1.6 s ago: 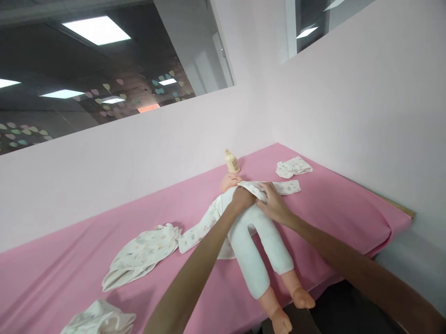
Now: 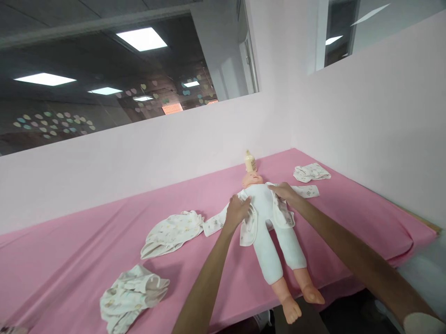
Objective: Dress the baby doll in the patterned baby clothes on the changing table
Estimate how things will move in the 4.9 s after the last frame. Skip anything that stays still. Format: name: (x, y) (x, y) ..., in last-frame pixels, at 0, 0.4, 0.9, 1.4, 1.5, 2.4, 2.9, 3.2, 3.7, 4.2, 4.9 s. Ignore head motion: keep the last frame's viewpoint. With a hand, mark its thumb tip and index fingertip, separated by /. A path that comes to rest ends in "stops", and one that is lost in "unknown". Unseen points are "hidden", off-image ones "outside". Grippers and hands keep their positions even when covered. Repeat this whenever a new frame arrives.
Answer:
left hand: (251, 199)/(245, 204) (243, 192)/(244, 194) (246, 189)/(248, 188) (251, 191)/(254, 192) (251, 191)/(254, 193) (250, 190)/(247, 187) (246, 207)/(248, 211) (248, 202)/(248, 208) (253, 202)/(255, 206) (252, 205)/(257, 207) (254, 203)/(258, 203)
right hand: (268, 187)/(277, 190) (266, 185)/(271, 187) (260, 183)/(259, 188) (256, 187)/(252, 189) (256, 189)/(251, 190) (258, 195)/(253, 190) (268, 199)/(265, 201) (265, 198)/(262, 199) (260, 198)/(256, 199) (258, 201)/(254, 201) (260, 205)/(251, 204)

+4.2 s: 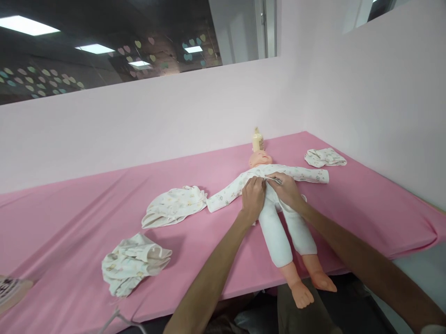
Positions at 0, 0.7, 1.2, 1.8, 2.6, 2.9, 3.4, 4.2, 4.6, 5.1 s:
left hand: (261, 183)/(265, 187) (263, 182)/(267, 182) (262, 180)/(265, 184) (263, 197)/(260, 198) (253, 193)/(257, 193) (258, 186)/(260, 186) (261, 186)/(262, 185) (266, 190)/(268, 191) stops
right hand: (269, 179)/(263, 180) (269, 184)/(259, 183) (268, 184)/(262, 178) (279, 185)/(275, 186) (278, 181)/(277, 187) (277, 182)/(277, 187) (277, 182)/(276, 187) (280, 187)/(283, 194) stops

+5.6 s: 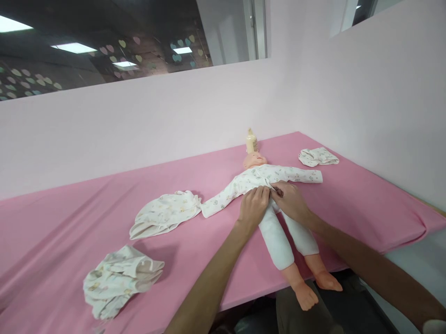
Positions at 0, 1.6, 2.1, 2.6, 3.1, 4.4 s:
left hand: (263, 192)/(265, 194) (263, 195)/(265, 196) (260, 196)/(267, 188) (253, 192)/(261, 183) (259, 191)/(263, 186) (264, 194)/(267, 195)

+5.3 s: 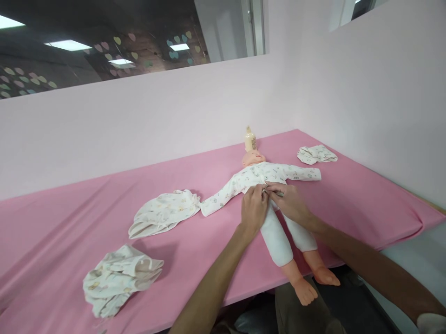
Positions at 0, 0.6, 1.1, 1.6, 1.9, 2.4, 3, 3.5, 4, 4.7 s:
patterned long-sleeved baby shirt: (263, 176) (262, 176) (263, 178) (263, 180) (262, 180) (262, 183) (250, 184) (250, 184) (250, 184) hidden
patterned baby pants: (316, 154) (316, 154) (316, 154) (316, 154) (316, 154) (295, 161) (255, 174) (247, 211) hidden hidden
left hand: (261, 194)/(266, 190) (261, 188)/(257, 182) (259, 189)/(259, 190) (260, 211)/(256, 203) (253, 198)/(255, 200) (255, 196)/(258, 201) (264, 195)/(252, 181) (230, 188)/(236, 189) (154, 171)/(179, 165) unknown
right hand: (270, 193)/(261, 194) (268, 192)/(261, 188) (274, 186)/(269, 184) (279, 182)/(275, 180) (280, 179)/(278, 177) unknown

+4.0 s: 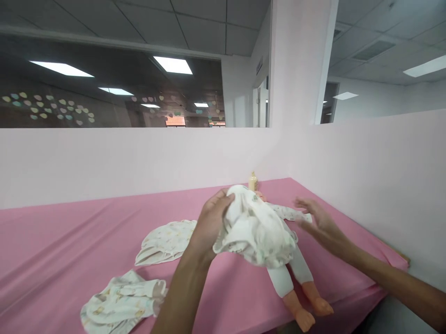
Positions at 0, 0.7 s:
patterned baby pants: (255, 229) (286, 236)
left hand: (238, 195)/(239, 194) (226, 190)/(227, 192)
right hand: (296, 219)/(294, 203) (320, 190)/(311, 187)

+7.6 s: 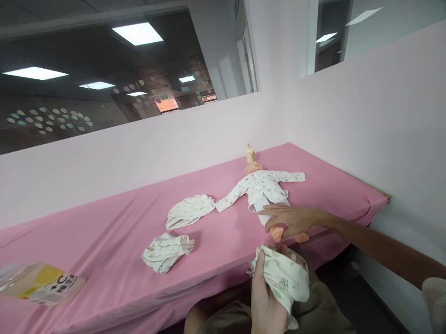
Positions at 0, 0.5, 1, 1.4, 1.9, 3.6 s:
patterned baby pants: (283, 276) (282, 249) (272, 249) (271, 239) (274, 235) (285, 253)
left hand: (266, 251)/(272, 246) (261, 224)/(274, 223) (269, 226)/(273, 220) (276, 230)/(278, 226) (262, 236)/(257, 233) (266, 220)/(267, 224)

